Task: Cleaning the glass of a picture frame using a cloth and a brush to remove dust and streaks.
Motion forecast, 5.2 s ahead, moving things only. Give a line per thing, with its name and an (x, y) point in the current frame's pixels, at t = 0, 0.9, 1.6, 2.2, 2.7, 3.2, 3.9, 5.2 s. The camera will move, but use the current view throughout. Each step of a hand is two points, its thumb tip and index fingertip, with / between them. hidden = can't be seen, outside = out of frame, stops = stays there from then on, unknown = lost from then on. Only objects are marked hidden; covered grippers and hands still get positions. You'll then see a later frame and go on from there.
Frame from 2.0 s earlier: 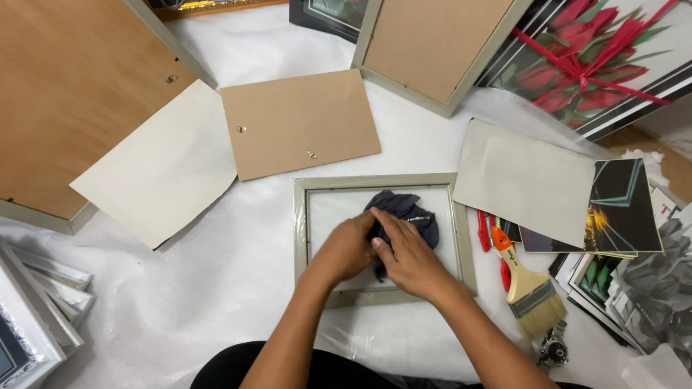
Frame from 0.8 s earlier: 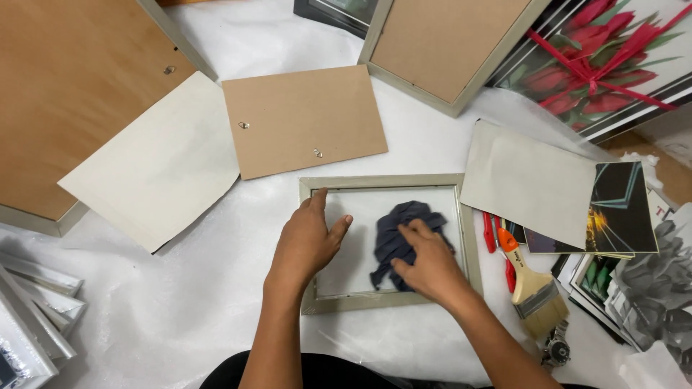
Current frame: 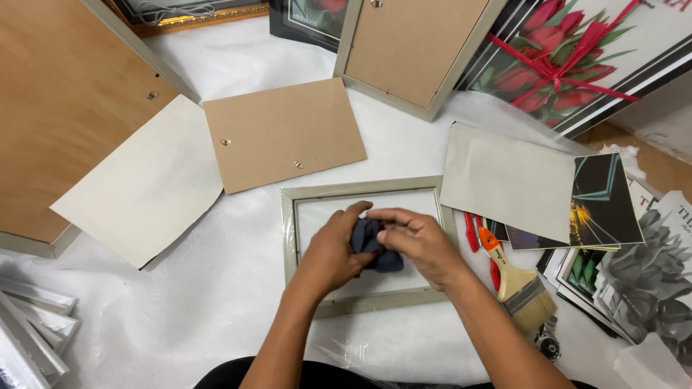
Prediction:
dark blue-grey cloth: (375, 243) (241, 216) (228, 220) stops
paintbrush with orange-tipped handle: (512, 281) (508, 288) (343, 256) (338, 258) (457, 238) (434, 234) (348, 264) (343, 240)
left hand: (374, 260)/(370, 204) (284, 202)/(197, 170) (306, 194)/(266, 171) (313, 201)/(272, 176) (315, 202)/(275, 177) (315, 203)/(277, 179) (317, 199)/(280, 177) (278, 173)/(227, 171)
right hand: (378, 238)/(369, 214) (496, 259)/(503, 247) (367, 253)/(362, 241) (350, 265)/(346, 250) (463, 231)/(464, 224) (447, 237)/(442, 228) (357, 271)/(354, 266) (368, 223)/(361, 228)

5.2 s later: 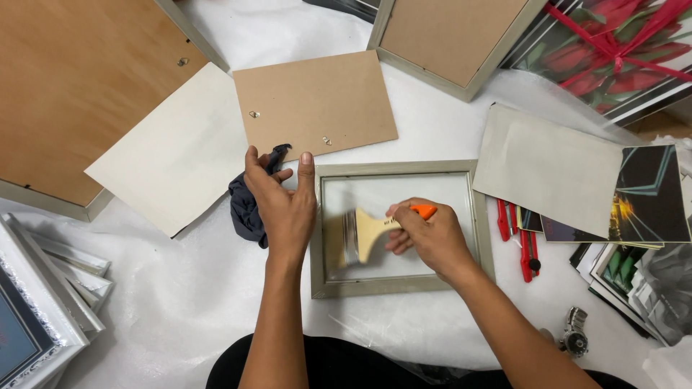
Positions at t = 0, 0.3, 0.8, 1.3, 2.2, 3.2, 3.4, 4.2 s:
paintbrush with orange-tipped handle: (371, 228) (373, 215) (357, 217) (437, 192) (410, 195) (487, 197) (486, 228) (370, 248)
left hand: (306, 154)/(252, 149) (310, 156)/(255, 150) (311, 158)/(259, 150) (313, 160)/(263, 151) (319, 160)/(273, 152) (328, 163)/(284, 154) (336, 172)/(298, 161) (346, 191)/(317, 175)
right hand: (397, 212)/(388, 216) (401, 197)/(393, 204) (375, 244)/(367, 224) (461, 207)/(457, 194) (436, 215)/(430, 198) (503, 186)/(500, 196) (498, 208)/(499, 223) (387, 246)/(385, 234)

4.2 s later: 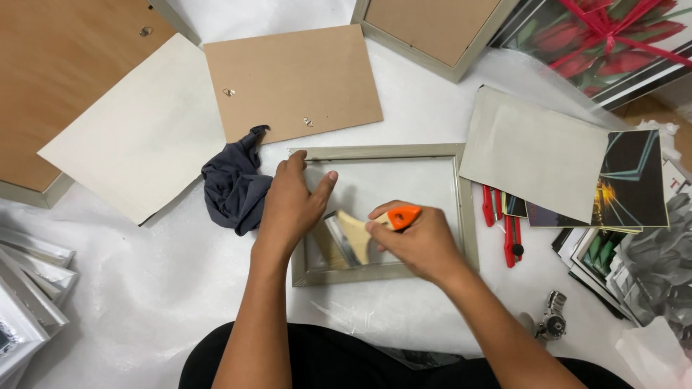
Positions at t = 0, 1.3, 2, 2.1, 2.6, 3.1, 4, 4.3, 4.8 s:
paintbrush with orange-tipped handle: (358, 232) (475, 196) (352, 195) (351, 223) (351, 234) (368, 226) (485, 183) (372, 197) (445, 185)
left hand: (332, 174)/(302, 158) (329, 175)/(301, 156) (292, 172)/(284, 153) (293, 171)/(284, 152) (293, 172)/(283, 152) (305, 171)/(290, 154) (309, 171)/(294, 152) (310, 177)/(303, 157) (305, 176)/(300, 154)
right hand: (375, 231)/(373, 218) (484, 192)/(482, 191) (370, 210)/(367, 194) (366, 222)/(361, 214) (373, 232)/(363, 224) (390, 224)/(381, 219) (498, 187)/(490, 178) (381, 218)/(375, 209) (460, 188)/(453, 182)

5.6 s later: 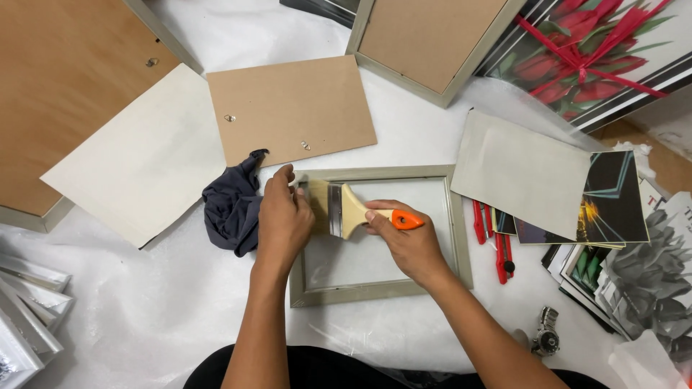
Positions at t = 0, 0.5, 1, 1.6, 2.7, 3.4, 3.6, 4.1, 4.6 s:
paintbrush with orange-tipped handle: (354, 212) (437, 197) (460, 196) (465, 227) (351, 229) (451, 235) (440, 234) (462, 216) (377, 223)
right hand: (368, 219)/(365, 206) (453, 196)/(447, 191) (474, 197)/(465, 193) (470, 224)/(468, 222) (366, 245)/(360, 238) (470, 241)/(456, 227) (457, 231)/(452, 217) (480, 219)/(469, 205) (390, 238)/(381, 239)

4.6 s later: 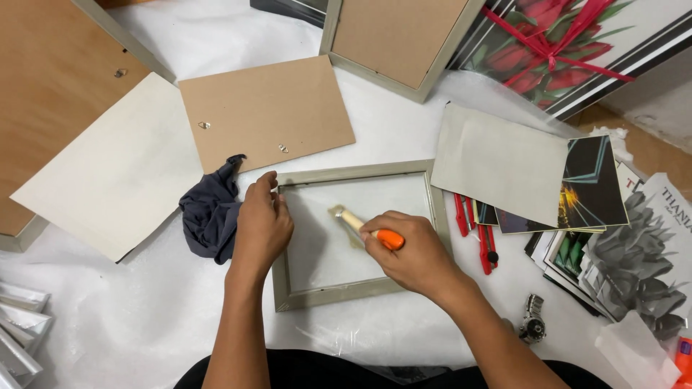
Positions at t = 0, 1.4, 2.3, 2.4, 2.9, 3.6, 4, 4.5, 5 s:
dark blue-grey cloth: (211, 214) (233, 195) (370, 212) (373, 216) (371, 206) (361, 218) (385, 228) (411, 204) (426, 212)
paintbrush with orange-tipped handle: (356, 225) (485, 269) (506, 279) stops
left hand: (278, 199)/(274, 176) (239, 201)/(218, 192) (340, 203)/(344, 184) (342, 209)/(343, 181) (325, 199)/(342, 174) (327, 196)/(334, 169) (353, 202)/(379, 219) (296, 200)/(275, 194) (294, 205)/(273, 194)
right hand: (372, 239)/(363, 241) (446, 221)/(465, 210) (411, 202)/(391, 196) (429, 202)/(400, 195) (411, 213)/(407, 207) (367, 235)/(358, 226) (390, 217)/(374, 192) (407, 226)/(406, 205) (415, 219)/(429, 200)

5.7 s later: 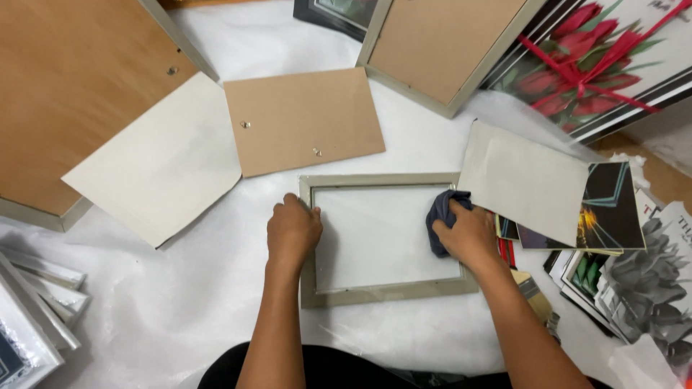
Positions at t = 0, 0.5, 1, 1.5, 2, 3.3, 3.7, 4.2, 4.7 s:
dark blue-grey cloth: (446, 220) (452, 245) (454, 232) (446, 248) (464, 251) (427, 226) (417, 223) (437, 220) (424, 217)
small grey picture frame with glass: (387, 239) (387, 264) (390, 268) (388, 267) (389, 268) (390, 268) stops
left hand: (317, 214)/(297, 212) (313, 222)/(294, 224) (308, 229)/(295, 212) (307, 230)/(298, 211) (308, 229)/(299, 211) (311, 230)/(299, 213) (316, 229)/(303, 215) (316, 220)/(302, 211) (324, 227)/(304, 216)
right hand: (439, 224)/(451, 206) (449, 242)/(454, 229) (455, 238)/(457, 218) (439, 243)/(450, 229) (467, 238)/(482, 229) (426, 241)/(428, 220) (416, 242)/(416, 221) (430, 235)/(436, 217) (418, 238)/(424, 214)

